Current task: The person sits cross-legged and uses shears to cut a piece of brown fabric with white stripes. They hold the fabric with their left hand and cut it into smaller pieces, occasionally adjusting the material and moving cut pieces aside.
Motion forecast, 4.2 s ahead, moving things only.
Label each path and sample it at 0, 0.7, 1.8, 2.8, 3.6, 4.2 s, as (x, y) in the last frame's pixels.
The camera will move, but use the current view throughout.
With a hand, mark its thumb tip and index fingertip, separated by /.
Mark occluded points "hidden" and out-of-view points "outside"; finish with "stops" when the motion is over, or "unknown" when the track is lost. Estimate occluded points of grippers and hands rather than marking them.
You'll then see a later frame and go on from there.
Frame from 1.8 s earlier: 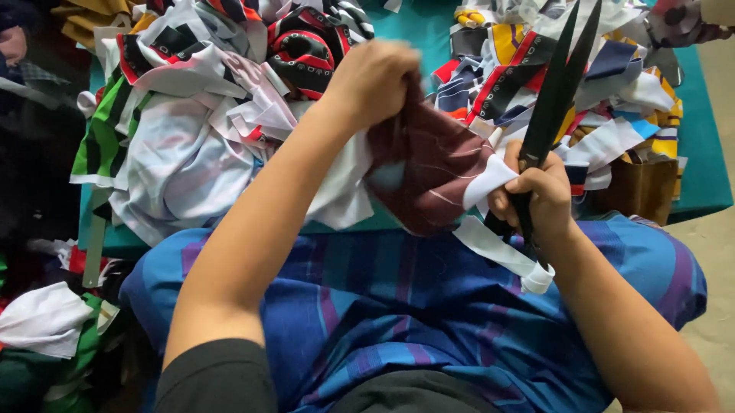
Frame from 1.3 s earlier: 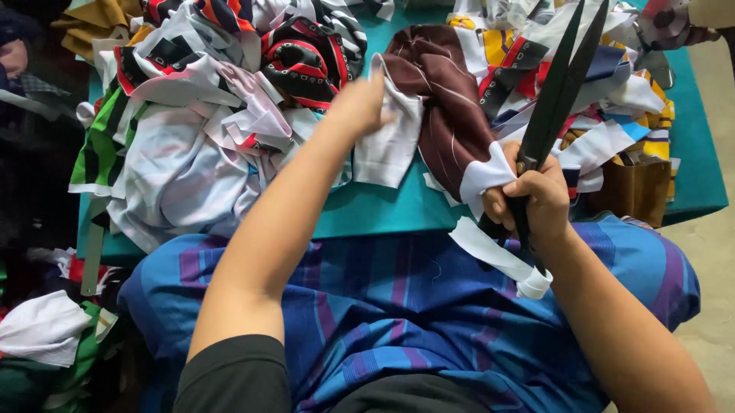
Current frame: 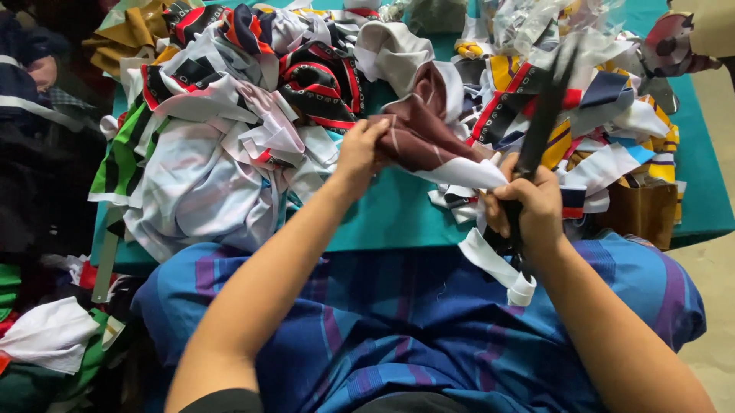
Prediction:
brown pinstriped fabric with white border: (427, 138) (393, 155) (398, 151) (416, 144) (392, 149) (415, 136)
black shears with white-wrapped handle: (534, 149) (443, 164) (435, 235) (555, 128) (446, 160) (569, 127)
left hand: (387, 120)/(386, 131) (370, 164)/(365, 180) (374, 155)/(399, 162) (356, 157)/(361, 160) (379, 191)/(385, 182) (365, 178)/(360, 181)
right hand: (497, 189)/(498, 187) (427, 175)/(429, 187) (414, 190)/(413, 203) (531, 121)/(525, 121) (424, 174)/(436, 154) (548, 107)/(559, 109)

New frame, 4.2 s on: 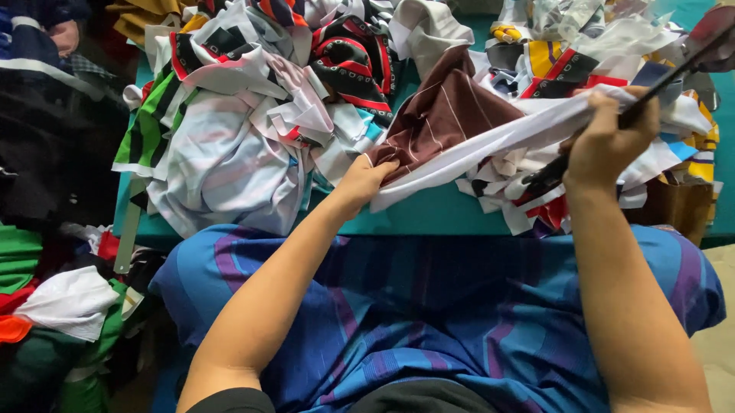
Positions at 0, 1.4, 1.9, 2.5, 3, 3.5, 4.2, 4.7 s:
brown pinstriped fabric with white border: (450, 120) (429, 123) (484, 124) (467, 131) (476, 131) stops
black shears with white-wrapped handle: (620, 117) (483, 139) (649, 92) (513, 176) (448, 166) (406, 226) (362, 204) (407, 219)
left hand: (397, 161)/(390, 164) (385, 141)/(385, 120) (405, 189)/(395, 181) (419, 171)/(404, 172) (435, 243)/(436, 239) (391, 143)/(397, 164) (285, 109)/(306, 146) (321, 118)/(376, 125)
right hand: (599, 95)/(612, 97) (473, 154)/(482, 139) (626, 79)/(646, 80) (497, 131)/(498, 133) (430, 177)/(434, 173) (398, 231)/(392, 239) (393, 273)/(393, 224) (412, 286)/(408, 240)

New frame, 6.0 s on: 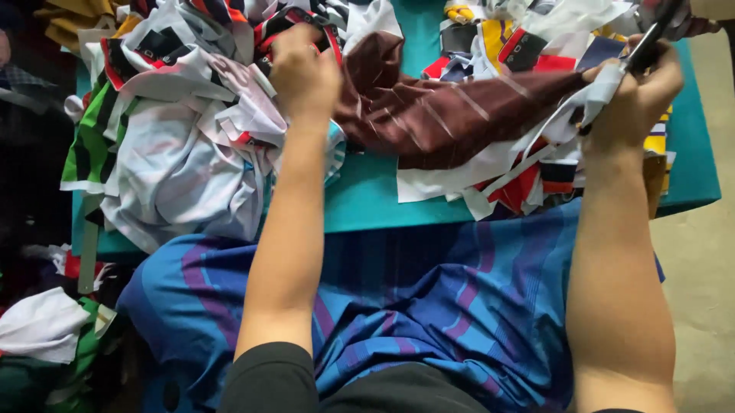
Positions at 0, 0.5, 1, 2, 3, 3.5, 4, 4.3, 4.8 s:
brown pinstriped fabric with white border: (442, 115) (443, 116) (447, 110) (432, 109) (441, 110) (432, 117) (431, 109) (434, 108) (424, 119)
black shears with white-wrapped handle: (641, 52) (608, 57) (616, 53) (611, 45) (616, 43) (600, 48) (587, 50) (590, 53) (590, 70)
left hand: (320, 55)/(317, 39) (420, 42)/(420, 30) (412, 144)/(393, 136) (382, 138)/(387, 146) (386, 153)/(406, 144) (418, 187)/(431, 172) (412, 178)/(424, 161) (410, 169)/(428, 138) (374, 173)/(399, 181)
right hand: (597, 72)/(626, 49) (564, 67)/(599, 53) (577, 56)/(615, 40) (584, 54)/(606, 49) (572, 59)/(600, 50) (555, 60)/(589, 43) (546, 61)/(574, 45) (545, 61)/(585, 42) (557, 89)/(577, 49)

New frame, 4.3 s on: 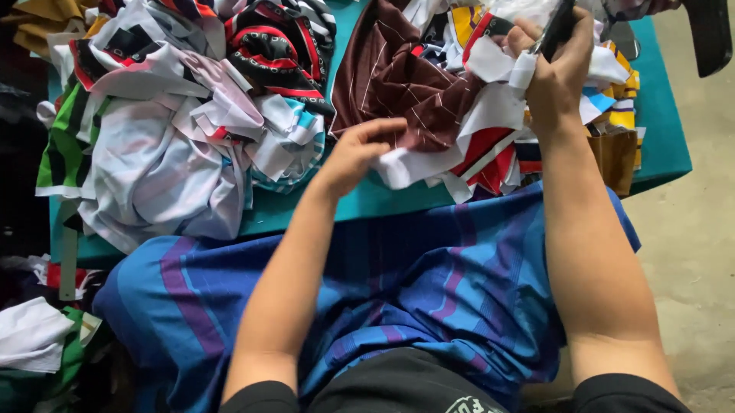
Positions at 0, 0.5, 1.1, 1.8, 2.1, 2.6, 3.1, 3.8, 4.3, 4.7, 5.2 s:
brown pinstriped fabric with white border: (408, 92) (398, 104) (391, 89) (392, 97) (384, 94) (382, 90) (385, 87) (375, 73) (365, 74) (365, 73) (356, 74)
black shears with white-wrapped handle: (554, 29) (552, 43) (515, 98) (465, 121) (404, 131) (543, 101) (431, 125) (375, 167) (369, 172) (366, 180) (379, 183)
left hand: (389, 154)/(405, 123) (353, 160)/(378, 167) (359, 131)/(383, 116) (357, 170)/(391, 176) (375, 151)/(402, 148) (376, 163)/(399, 162) (351, 142)/(379, 135) (287, 89)/(308, 71) (286, 90)/(297, 63) (286, 87)/(303, 67) (289, 83)/(284, 51)
right hand: (511, 39)/(548, 18) (523, 63)/(539, 23) (461, 151)/(499, 101) (429, 162)/(466, 116) (396, 188)/(404, 143) (475, 130)/(535, 91) (432, 181)/(413, 140) (413, 214)/(367, 189) (402, 216)/(365, 172) (397, 223)/(360, 180) (408, 233)/(377, 195)

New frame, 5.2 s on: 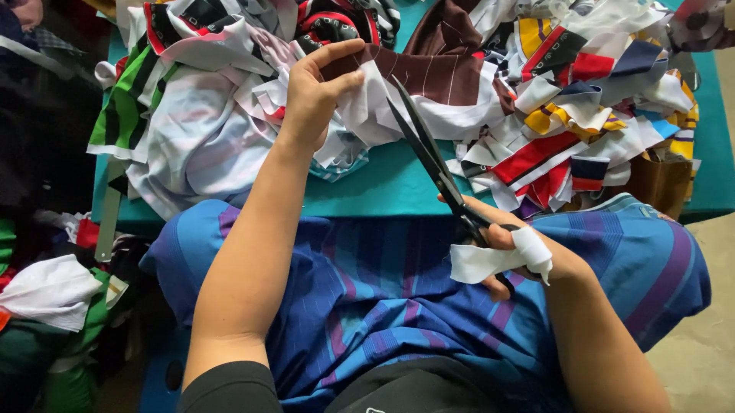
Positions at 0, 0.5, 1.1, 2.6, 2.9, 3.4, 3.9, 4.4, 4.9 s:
black shears with white-wrapped handle: (446, 186) (428, 200) (422, 193) stops
left hand: (364, 77)/(363, 45) (363, 74)/(355, 35) (371, 88)/(361, 37) (352, 65)/(341, 30) (369, 85)/(357, 34) (383, 103)/(375, 43) (387, 109)/(381, 52) (400, 116)/(386, 48) (399, 119)/(386, 45)
right hand: (477, 239)/(436, 198) (487, 245)/(413, 213) (458, 246)/(415, 199) (492, 251)/(418, 201) (476, 253)/(417, 203) (462, 252)/(416, 195) (458, 257)/(415, 194) (445, 259)/(414, 194) (432, 254)/(415, 195)

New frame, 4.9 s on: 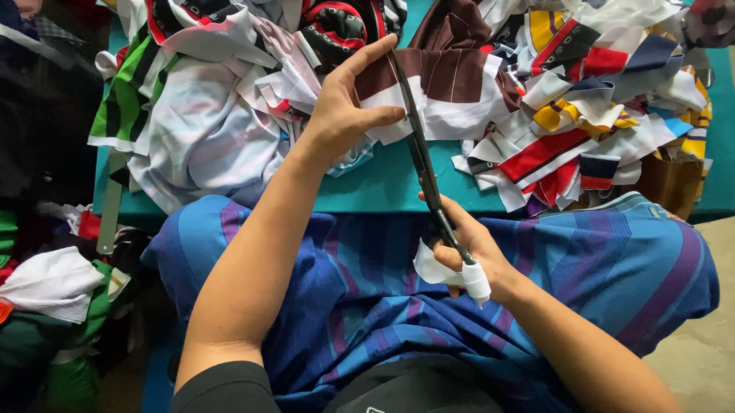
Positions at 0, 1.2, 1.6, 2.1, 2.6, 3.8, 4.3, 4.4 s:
left hand: (406, 114)/(394, 37) (377, 66)/(391, 48) (380, 76)/(387, 53) (383, 82)/(387, 39) (400, 106)/(397, 46) (410, 119)/(397, 43) (415, 124)/(401, 43) (413, 125)/(400, 42)

